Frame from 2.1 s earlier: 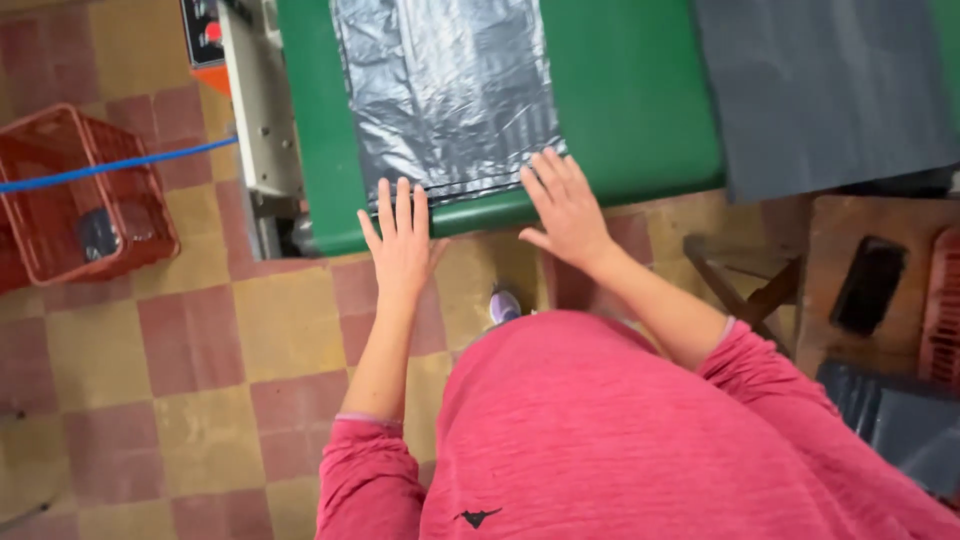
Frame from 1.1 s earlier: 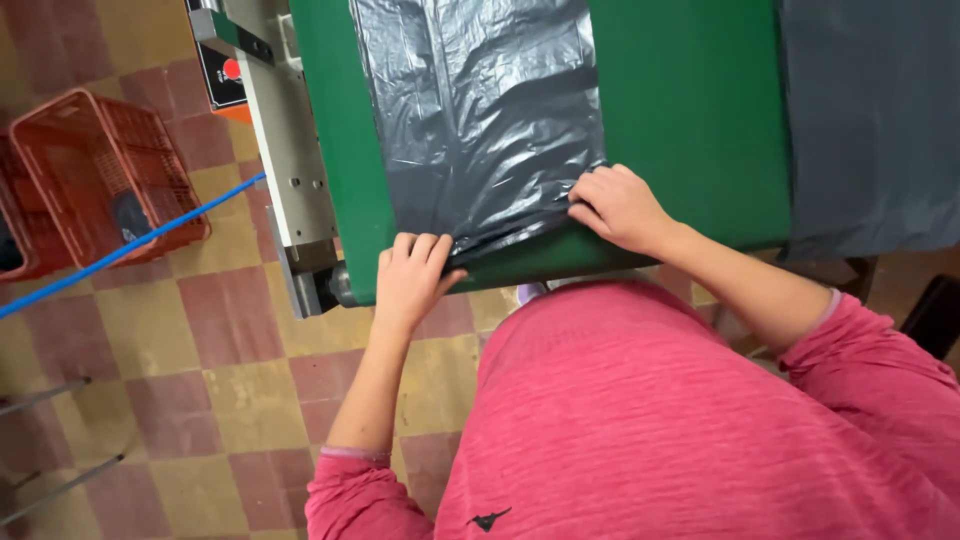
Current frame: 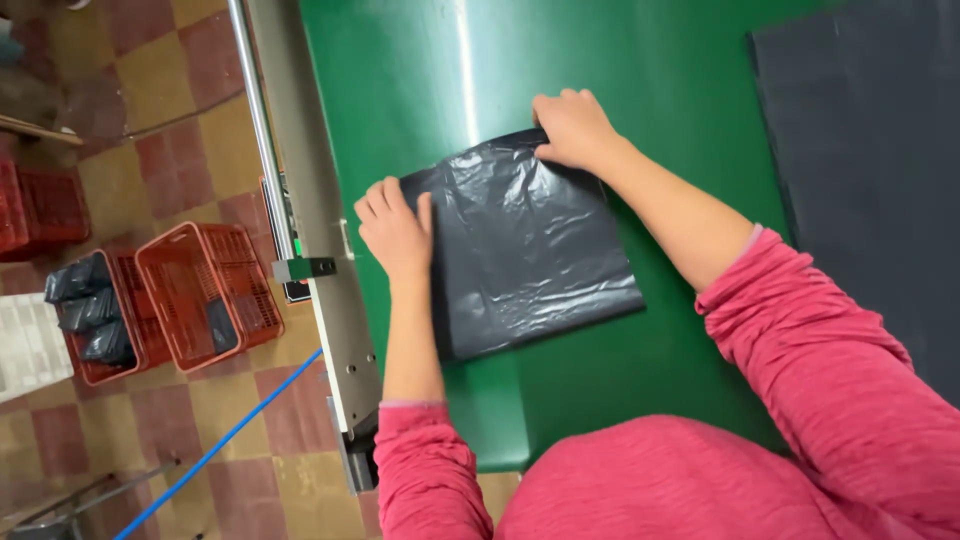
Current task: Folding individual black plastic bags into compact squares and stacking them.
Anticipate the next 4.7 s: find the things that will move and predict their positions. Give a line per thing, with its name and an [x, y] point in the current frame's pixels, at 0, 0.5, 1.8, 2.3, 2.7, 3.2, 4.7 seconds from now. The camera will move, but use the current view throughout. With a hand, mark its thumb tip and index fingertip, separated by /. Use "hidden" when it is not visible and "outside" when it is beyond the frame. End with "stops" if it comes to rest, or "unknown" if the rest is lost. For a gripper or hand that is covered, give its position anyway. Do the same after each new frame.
black plastic bag: [518, 247] [547, 258] [586, 274] stops
black plastic bag: [870, 165] [870, 165] [870, 165] [900, 133] [900, 139] [853, 139] [955, 238]
left hand: [426, 194]/[391, 179] [387, 253]/[441, 233] [645, 337]/[614, 309] [936, 374]/outside [954, 185]/[941, 190] [903, 57]/[856, 42] outside
right hand: [536, 155]/[537, 121] [635, 293]/[622, 288] [724, 436]/[702, 427] [905, 383]/[894, 367] outside outside outside

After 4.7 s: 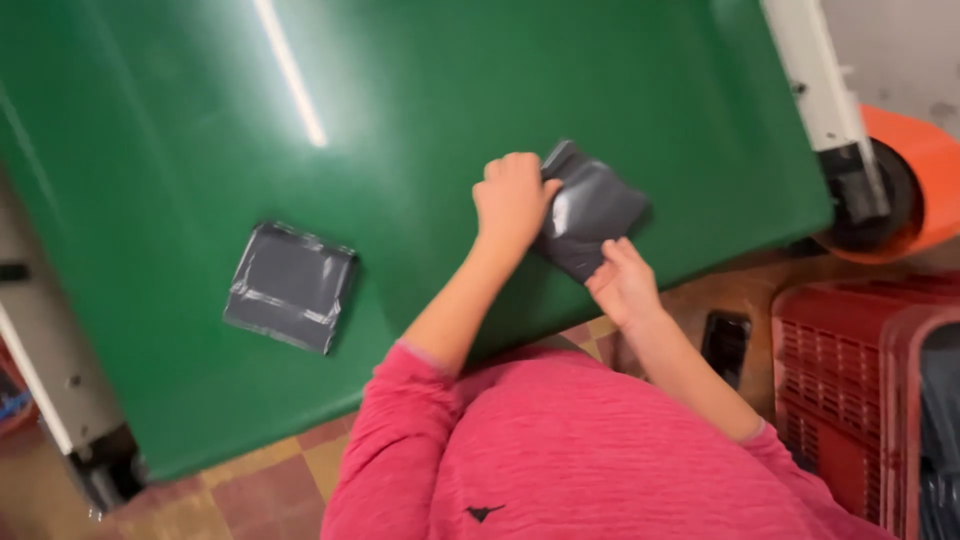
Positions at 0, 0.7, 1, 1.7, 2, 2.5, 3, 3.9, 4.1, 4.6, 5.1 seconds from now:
black plastic bag: [291, 287] [345, 284] [357, 275] [718, 451] [728, 447] hidden hidden hidden hidden hidden hidden
black plastic bag: [590, 210] [313, 267] [333, 270] [745, 458] [750, 453] [746, 507] stops
black plastic bag: hidden hidden hidden hidden hidden hidden [58, 169] [216, 320] [228, 323] [243, 303] [294, 262]
left hand: [558, 184]/[533, 171] [285, 248]/[251, 247] [321, 249]/[278, 229] [677, 481]/[704, 452] [671, 498]/[690, 467] [489, 456]/[480, 424] [275, 444]/[250, 423] [271, 424]/[264, 414] [267, 435]/[263, 432] [260, 485]/[251, 460] [145, 294]/[134, 287]
right hand: [607, 241]/[604, 226] [335, 277]/[350, 244] [357, 280]/[378, 238] [759, 489]/[756, 488] [771, 491]/[787, 485] [635, 456]/[663, 448] [356, 437]/[349, 397] [399, 400]/[401, 396] [400, 397]/[408, 392] [376, 402]/[376, 375] [423, 187]/[387, 222]

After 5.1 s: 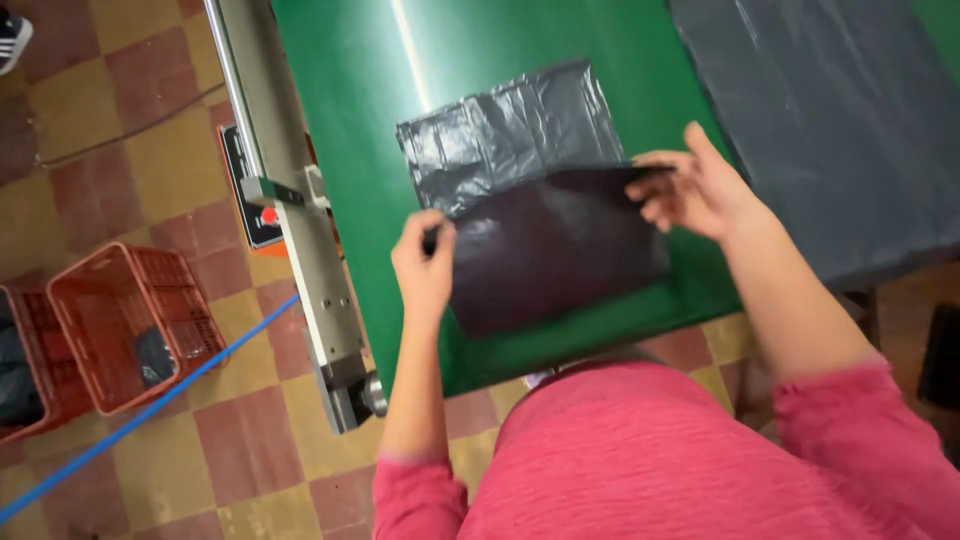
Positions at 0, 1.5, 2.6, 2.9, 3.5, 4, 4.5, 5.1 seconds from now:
black plastic bag: [533, 210] [529, 261] [512, 245] [531, 235] stops
black plastic bag: [833, 120] [833, 120] [833, 120] [813, 91] [835, 51] [783, 59] [818, 95] [831, 121]
left hand: [448, 224]/[440, 218] [456, 327]/[442, 297] [626, 266]/[609, 224] [761, 287]/[805, 262] [707, 70]/[694, 73] [722, 47]/[687, 29] [637, 103]/[664, 107] [772, 203]/[752, 200]
right hand: [697, 124]/[638, 167] [594, 317]/[584, 302] [720, 344]/[697, 338] [804, 296]/[801, 265] [897, 14]/outside [786, 17]/outside [909, 128]/[904, 118] [807, 213]/[796, 175]

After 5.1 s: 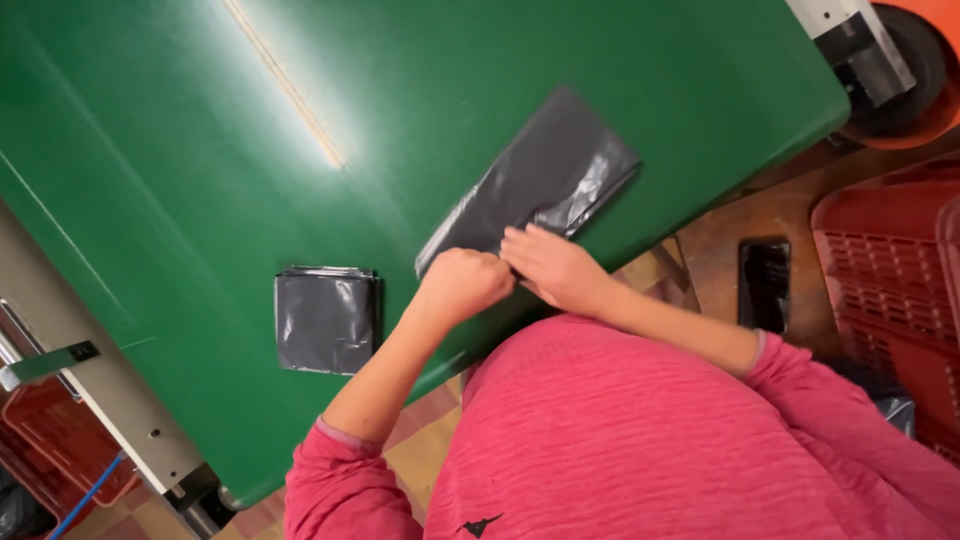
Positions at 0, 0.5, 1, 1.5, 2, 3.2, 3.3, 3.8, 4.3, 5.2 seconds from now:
black plastic bag: [327, 320] [327, 320] [327, 320] [399, 293] [410, 297] hidden hidden hidden hidden hidden
black plastic bag: [533, 187] [554, 181] [480, 262] [411, 266] [420, 290] [837, 417] stops
black plastic bag: hidden hidden hidden hidden hidden hidden hidden [165, 329] [217, 448] [102, 445]
left hand: [508, 273]/[491, 272] [509, 170]/[474, 167] [407, 337]/[378, 336] [325, 296]/[298, 302] [409, 344]/[394, 339] [584, 470]/[578, 450] [528, 470]/[518, 448] [260, 450]/[247, 440] [278, 482]/[275, 481] outside/[191, 539]
right hand: [530, 284]/[505, 253] [581, 211]/[577, 200] [472, 304]/[479, 257] [393, 307]/[398, 282] [446, 329]/[459, 250] [720, 444]/[743, 433] [605, 441]/[621, 423] [417, 429]/[421, 410] [422, 425]/[423, 418] [419, 398]/[404, 403]

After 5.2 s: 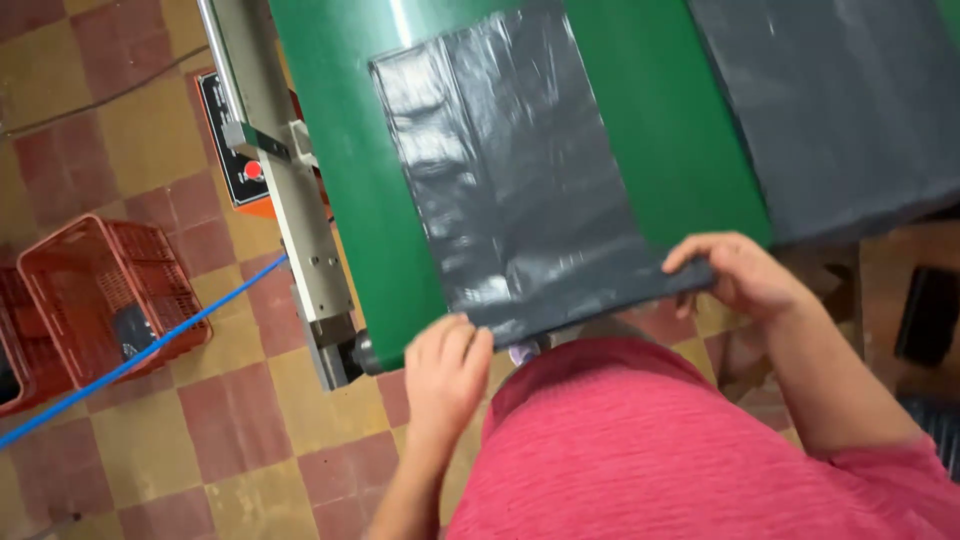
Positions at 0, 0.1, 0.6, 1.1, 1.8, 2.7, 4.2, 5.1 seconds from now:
black plastic bag: [510, 187] [521, 165] [533, 178] [534, 196] [562, 216] [525, 208] stops
black plastic bag: [833, 112] [833, 112] [833, 112] [833, 112] [833, 112] [833, 112] outside [815, 45]
left hand: [479, 345]/[486, 332] [466, 261]/[465, 248] [447, 132]/[440, 120] [407, 173]/[467, 167] [530, 298]/[523, 291] [736, 216]/[776, 170] outside [821, 22]/[795, 60]
right hand: [723, 251]/[671, 269] [719, 140]/[653, 188] [553, 85]/[556, 35] [598, 145]/[591, 132] [544, 307]/[531, 282] [823, 210]/[777, 203] outside [806, 136]/[793, 118]

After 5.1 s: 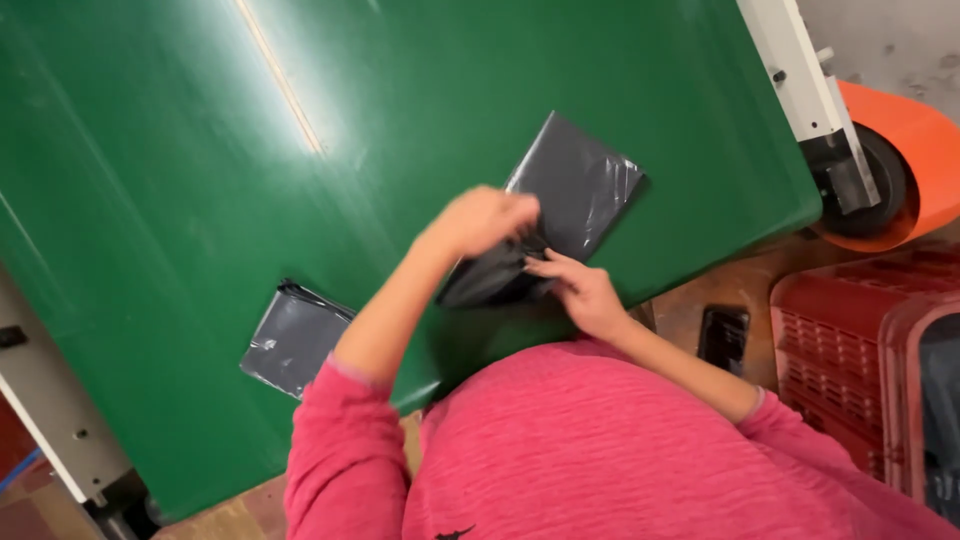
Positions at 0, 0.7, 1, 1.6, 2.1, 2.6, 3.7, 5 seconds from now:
black plastic bag: [295, 339] [295, 339] [295, 339] [350, 346] [567, 415] [720, 472] hidden hidden
black plastic bag: [547, 210] [602, 220] [373, 298] [342, 341] [604, 440] [760, 492] outside outside
black plastic bag: hidden hidden hidden hidden hidden hidden [39, 172] [188, 504]
left hand: [530, 204]/[526, 227] [527, 270]/[508, 257] [291, 332]/[260, 313] [307, 330]/[274, 312] [631, 467]/[652, 437] [766, 531]/[789, 491] [263, 501]/[241, 480] outside
right hand: [559, 286]/[544, 270] [572, 268]/[580, 237] [381, 351]/[387, 320] [339, 375]/[365, 318] [618, 441]/[641, 428] [790, 526]/[808, 523] [381, 498]/[387, 471] [377, 486]/[393, 466]

